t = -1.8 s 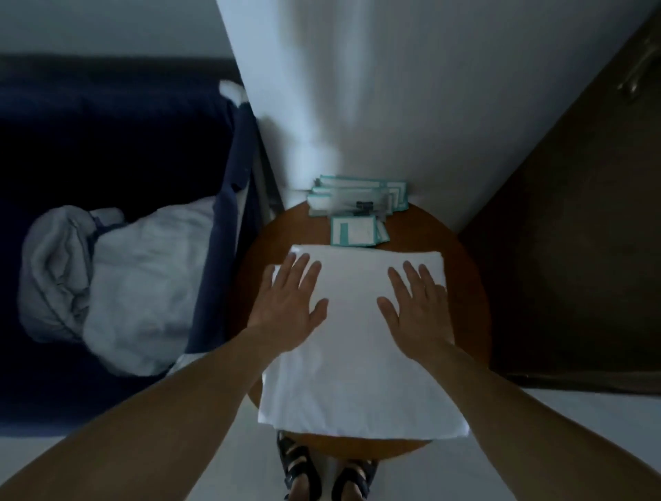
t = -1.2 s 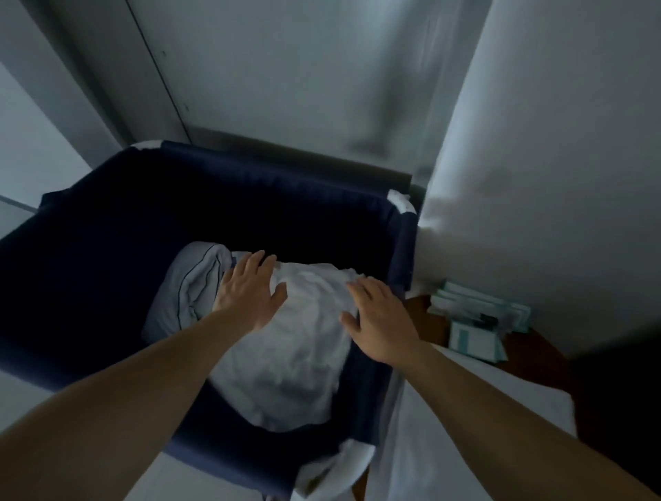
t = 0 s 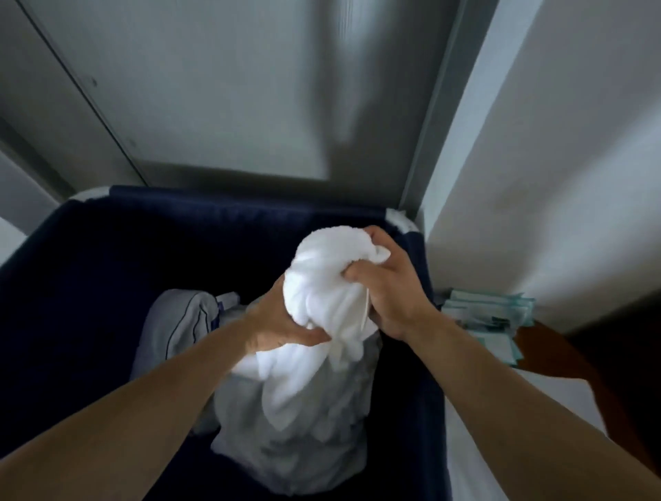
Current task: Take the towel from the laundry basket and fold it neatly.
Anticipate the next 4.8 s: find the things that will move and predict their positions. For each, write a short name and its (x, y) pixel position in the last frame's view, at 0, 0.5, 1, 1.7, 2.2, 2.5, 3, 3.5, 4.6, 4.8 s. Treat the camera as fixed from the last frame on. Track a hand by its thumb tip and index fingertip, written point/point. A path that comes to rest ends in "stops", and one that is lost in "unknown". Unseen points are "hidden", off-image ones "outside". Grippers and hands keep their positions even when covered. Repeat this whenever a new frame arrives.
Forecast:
white towel: (315, 320) (625, 422) outside hidden hidden hidden outside outside outside outside
left hand: (329, 337)/(317, 281) outside (608, 447)/(613, 295) unknown
right hand: (344, 273)/(344, 253) (656, 313)/outside outside unknown

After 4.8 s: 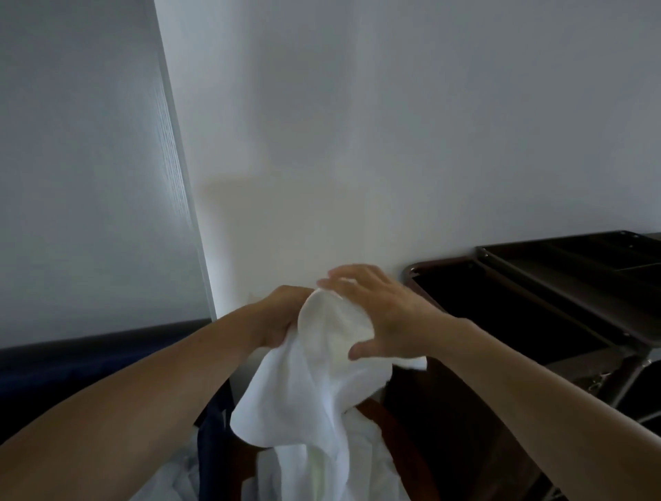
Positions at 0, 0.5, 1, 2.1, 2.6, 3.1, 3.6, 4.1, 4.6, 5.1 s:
white towel: (315, 398) (366, 398) (354, 373) (383, 318) (356, 373) (339, 403) (363, 378) (360, 373) (371, 367) (347, 387)
left hand: (331, 307)/(337, 311) (312, 336)/(329, 300) (315, 279)/(322, 277) (364, 375)/(368, 377) (356, 266)/(349, 283) (341, 297)/(354, 299) (282, 369)/(290, 375) (362, 224)/(365, 237) (315, 331)/(319, 323) (346, 257)/(332, 261)
right hand: (346, 352)/(319, 280) (368, 255)/(369, 267) (369, 265)/(369, 277) (401, 99)/(403, 115) (375, 261)/(380, 262) (347, 296)/(353, 305) (384, 208)/(400, 219) (380, 261)/(370, 247) (401, 198)/(419, 212) (383, 286)/(375, 280)

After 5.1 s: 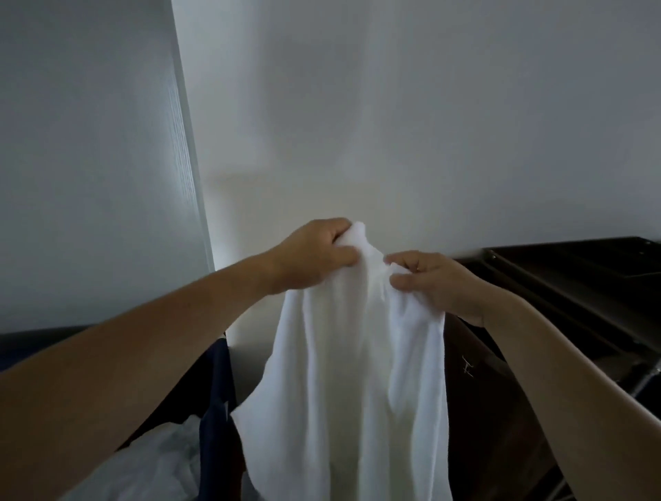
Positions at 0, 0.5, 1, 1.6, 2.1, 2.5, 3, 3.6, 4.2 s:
white towel: (351, 382) (367, 385) (350, 391) (372, 370) (387, 357) (372, 377) (368, 412) (342, 349) (351, 343)
left hand: (355, 252)/(340, 256) (333, 341)/(335, 336) (348, 309)/(346, 316) (319, 321)/(320, 326) (299, 289)/(307, 298) (358, 250)/(365, 269) (362, 263)/(357, 284) (336, 163)/(341, 182) (376, 163)/(380, 166)
right hand: (391, 283)/(382, 276) (412, 261)/(420, 273) (387, 291)/(377, 270) (400, 255)/(411, 267) (439, 247)/(442, 256) (385, 246)/(393, 264) (351, 286)/(353, 278) (360, 242)/(368, 230) (377, 227)/(376, 226)

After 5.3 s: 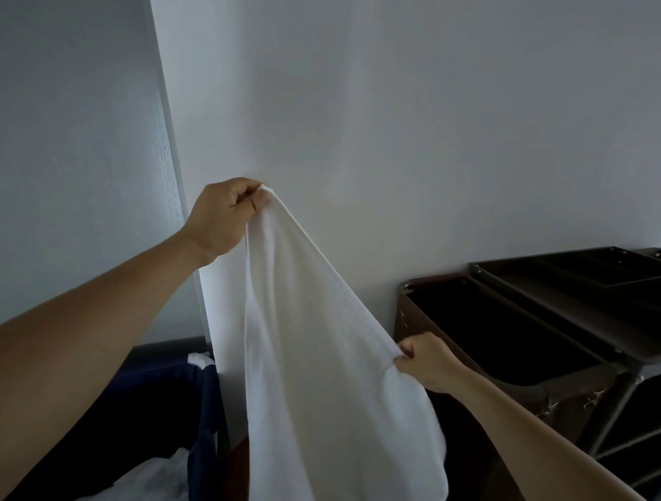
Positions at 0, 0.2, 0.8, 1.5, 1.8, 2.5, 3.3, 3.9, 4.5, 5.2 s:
white towel: (325, 387) (314, 384) (311, 384) (325, 390) (329, 419) (325, 425) (306, 402) (317, 398) (319, 396) (338, 422)
left hand: (265, 190)/(272, 195) (248, 200)/(255, 202) (217, 204)/(223, 205) (223, 230)/(221, 216) (309, 300)/(334, 301) (330, 332)/(328, 331) (266, 271)/(262, 278) (257, 277)/(252, 282) (255, 270)/(266, 272) (326, 291)/(331, 307)
right hand: (397, 360)/(406, 373) (397, 365)/(393, 369) (398, 352)/(395, 360) (402, 322)/(401, 333) (333, 312)/(333, 319) (333, 335)/(343, 319) (417, 372)/(439, 376) (439, 346)/(456, 349) (409, 296)/(424, 292) (347, 293)/(341, 276)

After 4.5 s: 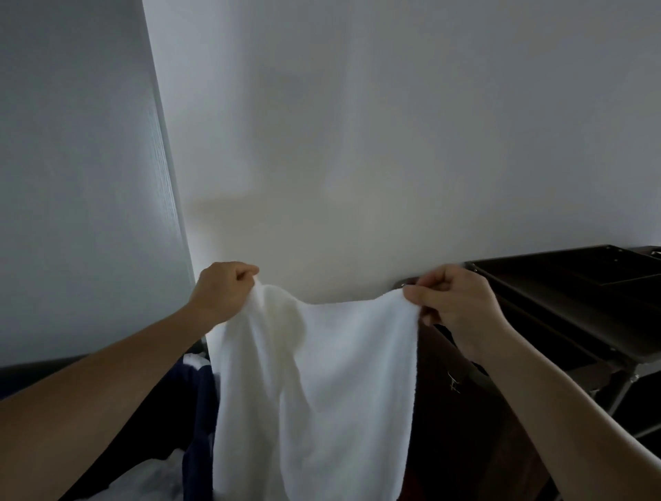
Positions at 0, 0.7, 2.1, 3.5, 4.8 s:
white towel: (312, 398) (331, 423) (288, 350) (313, 299) (331, 331)
left hand: (248, 271)/(259, 272) (320, 291)/(325, 307) (247, 204)/(242, 196) (193, 143)/(195, 138) (201, 199)/(204, 198)
right hand: (403, 296)/(418, 291) (340, 293)/(335, 276) (385, 359)/(400, 369) (422, 161)/(445, 178) (412, 169)/(420, 177)

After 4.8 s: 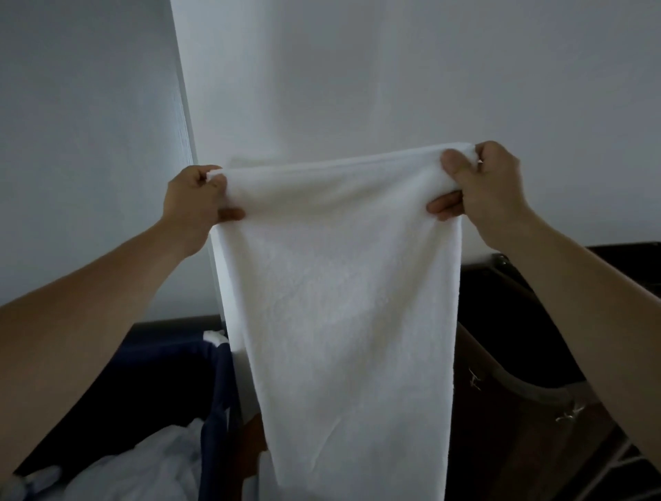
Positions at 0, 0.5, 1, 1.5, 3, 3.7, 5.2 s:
white towel: (349, 320) (339, 273) (360, 477) outside outside stops
left hand: (221, 177)/(224, 176) (190, 135)/(190, 130) (180, 416)/(187, 400) outside (274, 468)/(256, 470) outside outside
right hand: (447, 149)/(455, 158) (450, 133)/(457, 144) (497, 360)/(500, 364) outside (375, 449)/(389, 441) outside outside

